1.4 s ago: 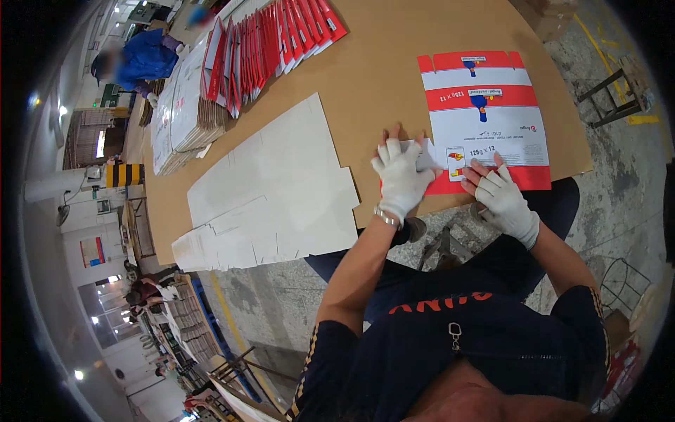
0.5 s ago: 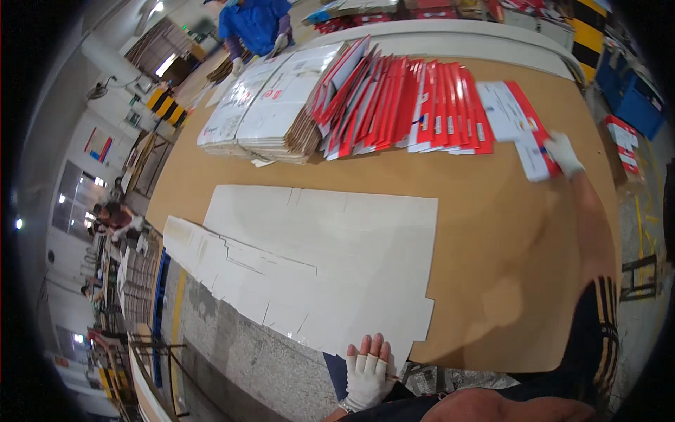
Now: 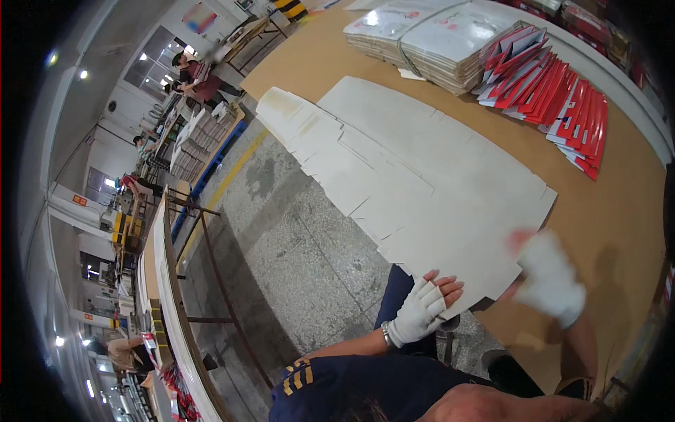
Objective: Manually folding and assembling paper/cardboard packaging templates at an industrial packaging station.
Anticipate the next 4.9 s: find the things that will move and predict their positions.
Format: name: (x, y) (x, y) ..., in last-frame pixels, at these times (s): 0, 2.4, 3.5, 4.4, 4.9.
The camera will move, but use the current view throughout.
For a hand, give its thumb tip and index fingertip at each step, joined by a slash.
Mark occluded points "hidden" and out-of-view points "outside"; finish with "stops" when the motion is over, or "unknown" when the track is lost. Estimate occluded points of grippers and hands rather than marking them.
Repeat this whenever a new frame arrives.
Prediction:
red and white carton blank: (454, 216) (549, 324) (567, 345) (575, 336) (588, 341)
left hand: (453, 314)/(471, 289) (522, 315)/(536, 301) (529, 362)/(564, 342) (493, 389)/(533, 369) (502, 319)/(511, 314)
right hand: (537, 278)/(534, 251) (554, 406)/(563, 400) (521, 380)/(527, 368) (556, 388)/(573, 374) (564, 390)/(581, 375)

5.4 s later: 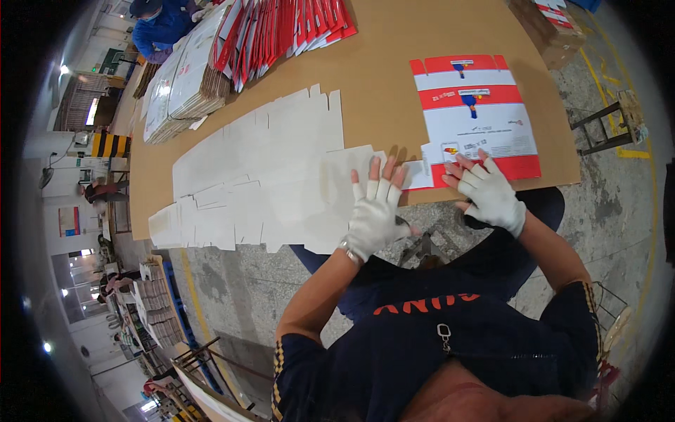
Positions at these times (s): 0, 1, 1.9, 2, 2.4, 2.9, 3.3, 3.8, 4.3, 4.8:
red and white carton blank: (469, 132) (483, 126) (485, 124) (485, 124) (484, 125) (454, 116) (405, 50) (427, 24) (318, 16) hidden
red and white carton blank: hidden (275, 176) (275, 176) (275, 176) (275, 176) (275, 176) (275, 176) (275, 176) (247, 178) (279, 165)
left hand: (416, 217)/(397, 166) (411, 184)/(415, 151) (426, 190)/(430, 158) (425, 190)/(430, 158) (435, 173)/(426, 137) (454, 227)/(439, 180) (461, 213)/(460, 171) (369, 244)/(336, 210) (332, 235)/(322, 221) (373, 222)/(341, 195)
right hand: (462, 205)/(449, 177) (481, 184)/(459, 168) (474, 196)/(456, 178) (474, 196)/(456, 179) (480, 194)/(462, 179) (500, 199)/(500, 177) (459, 97)/(460, 91) (498, 34)/(488, 29) (343, 53)/(343, 50) (440, 115)/(425, 105)

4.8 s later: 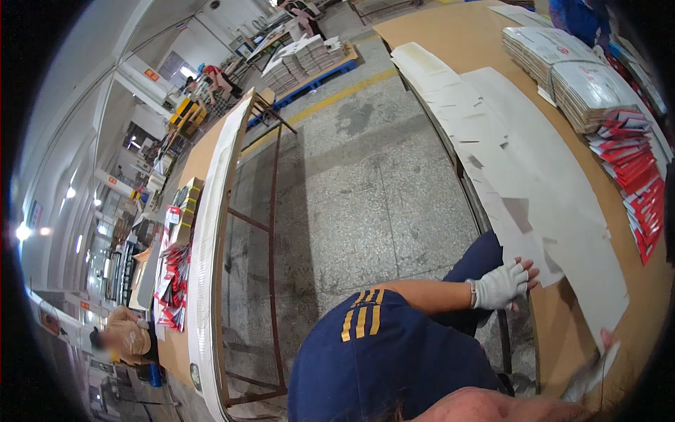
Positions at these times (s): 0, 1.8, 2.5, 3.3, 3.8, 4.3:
red and white carton blank: (548, 211) (573, 360) (554, 393) (593, 362) (588, 361) (587, 365)
left hand: (512, 312)/(534, 280) (541, 379)/(550, 374) (518, 393)/(532, 388) (527, 313)/(536, 313) (514, 331)/(554, 312) (545, 292)/(550, 254)
right hand: (595, 352)/(601, 339) outside (526, 405)/(527, 397) (549, 411)/(568, 399) (525, 379)/(546, 362) (525, 379)/(546, 364)

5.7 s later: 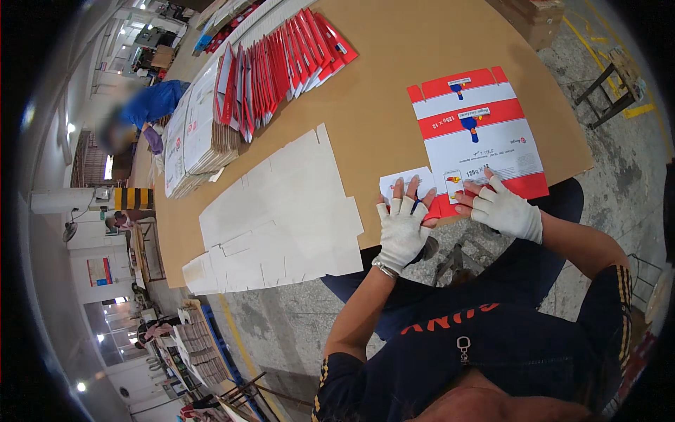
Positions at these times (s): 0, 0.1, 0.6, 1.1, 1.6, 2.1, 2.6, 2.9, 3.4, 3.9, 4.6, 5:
red and white carton blank: (472, 148) (472, 147) (461, 156) (442, 77) (323, 48) (273, 86) hidden hidden hidden hidden hidden hidden
red and white carton blank: (290, 216) (290, 216) (290, 216) (290, 216) (290, 216) (325, 221) (444, 182) (457, 175) (452, 162) (528, 132) (450, 136) (475, 118)
left hand: (434, 221)/(432, 190) (434, 222)/(432, 190) (433, 166)/(409, 141) (397, 263)/(362, 235) (364, 270)/(350, 253) (398, 275)/(383, 263) (392, 242)/(385, 225) (411, 224)/(405, 209) (457, 205)/(452, 177) (488, 229)/(479, 178) (385, 240)/(388, 225) (392, 200)/(387, 197)
right hand: (480, 217)/(460, 206) (481, 217)/(460, 206) (496, 241)/(484, 219) (525, 81)/(531, 81) (347, 48)/(348, 46) (393, 256)/(382, 255) (531, 190)/(527, 189) (540, 202)/(541, 188) (540, 195)/(562, 174) (523, 186)/(525, 173) (516, 165)/(496, 147) (527, 171)/(512, 140)

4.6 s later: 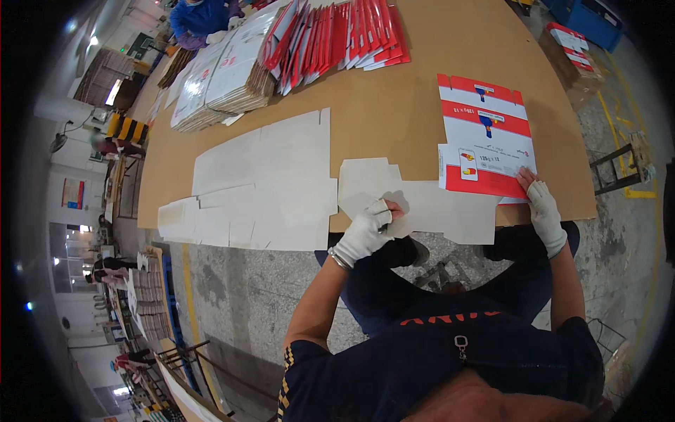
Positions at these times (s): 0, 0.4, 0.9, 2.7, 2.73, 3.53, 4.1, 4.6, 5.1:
red and white carton blank: (480, 153) (505, 144) (486, 162) (490, 154) (490, 154) (489, 160) (437, 48) (367, 46) hidden
red and white carton blank: (269, 188) (269, 188) (269, 188) (269, 188) (269, 188) (269, 188) (269, 188) (260, 187) (431, 204)
left hand: (393, 231)/(401, 217) (411, 194)/(406, 190) (391, 238)/(393, 195) (435, 215)/(440, 184) (435, 215)/(440, 185) (448, 173)/(425, 144) (341, 251)/(311, 225) (344, 252)/(339, 241) (379, 236)/(381, 216)
right hand: (530, 196)/(519, 175) (538, 205)/(534, 174) (472, 235)/(463, 204) (478, 220)/(461, 206) (479, 221)/(461, 206) (491, 257)/(497, 239) (486, 64)/(488, 66) (412, 160)/(391, 140) (520, 218)/(518, 213)

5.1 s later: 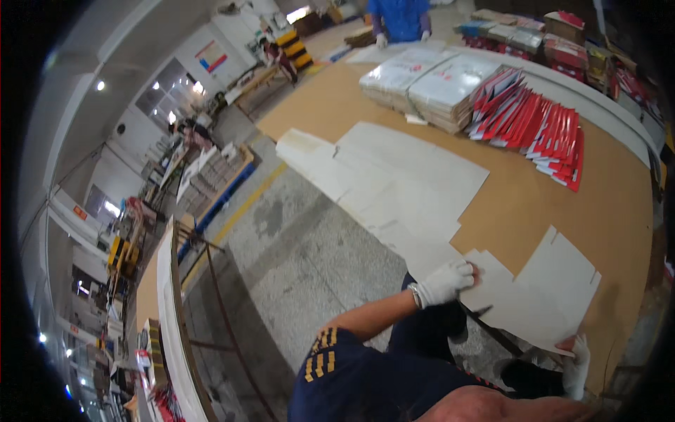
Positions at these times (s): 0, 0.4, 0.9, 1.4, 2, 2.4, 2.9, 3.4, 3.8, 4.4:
red and white carton blank: (527, 295) (536, 303) (545, 296) (569, 330) (548, 287) (563, 282) (557, 292) (557, 300) stops
left hand: (461, 294)/(476, 282) (490, 301)/(502, 289) (522, 314)/(532, 298) (520, 349)/(549, 322) (466, 313)/(482, 300) (477, 289)/(478, 288) (476, 318)/(497, 279) (478, 275)/(463, 244) (490, 297)/(507, 277) (496, 314)/(517, 294)
right hand: (560, 354)/(561, 349) (550, 371)/(560, 361) (562, 364)/(578, 362) (547, 349)/(549, 342) (557, 335)/(562, 317) (571, 338)/(579, 314) (518, 343)/(529, 317) (520, 348)/(531, 322) (536, 338)/(535, 315) (527, 341)/(526, 320)

